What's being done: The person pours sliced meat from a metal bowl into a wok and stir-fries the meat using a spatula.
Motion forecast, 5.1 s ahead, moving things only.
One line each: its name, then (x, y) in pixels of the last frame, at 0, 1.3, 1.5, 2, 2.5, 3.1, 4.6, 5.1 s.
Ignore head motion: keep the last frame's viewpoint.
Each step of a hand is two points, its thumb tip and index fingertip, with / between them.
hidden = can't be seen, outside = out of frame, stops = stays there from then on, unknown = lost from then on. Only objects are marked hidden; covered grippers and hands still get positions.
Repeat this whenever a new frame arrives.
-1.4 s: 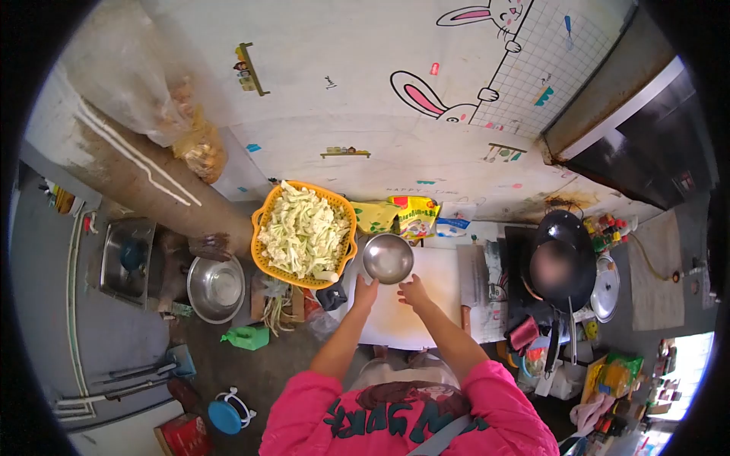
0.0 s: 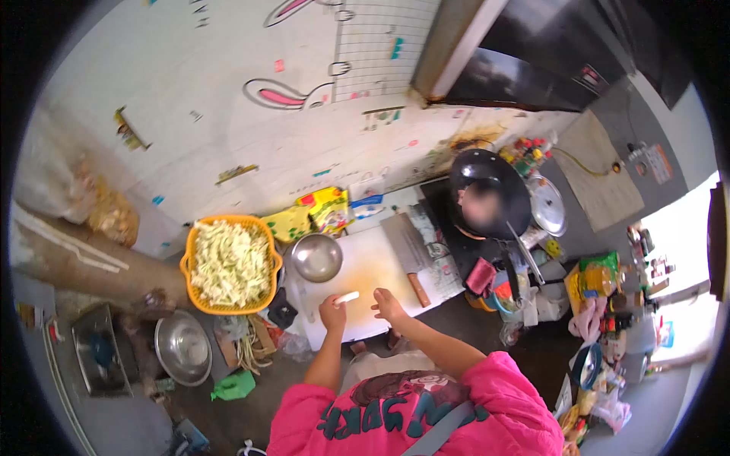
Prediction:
white vegetable piece: (347, 298) (378, 305) stops
metal spatula: (519, 242) (526, 225) (530, 224) (517, 230) (520, 236) (519, 232) (524, 234) (519, 238)
left hand: (343, 302)/(338, 297) (517, 299)/(505, 285) (521, 297)/(507, 282) (514, 296)/(505, 279) (515, 296)/(508, 279) (516, 296)/(511, 279) (523, 302)/(520, 285) (516, 304)/(509, 286)
right hand: (373, 290)/(375, 289) (544, 259)/(545, 251) (552, 257)/(553, 247) (541, 264)/(542, 249) (544, 269)/(539, 256) (541, 264)/(534, 252) (542, 261)/(536, 251) (537, 268)/(531, 255)

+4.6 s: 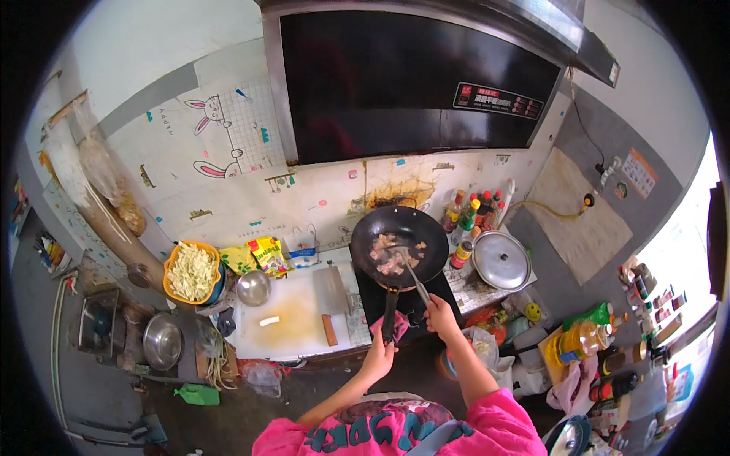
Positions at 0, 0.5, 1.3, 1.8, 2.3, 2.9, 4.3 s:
right hand: (428, 302)/(427, 294) (422, 310)/(423, 299) (425, 309)/(426, 297) (443, 315)/(442, 304) (426, 311)/(426, 297) (433, 299)/(433, 287) (439, 309)/(439, 297)

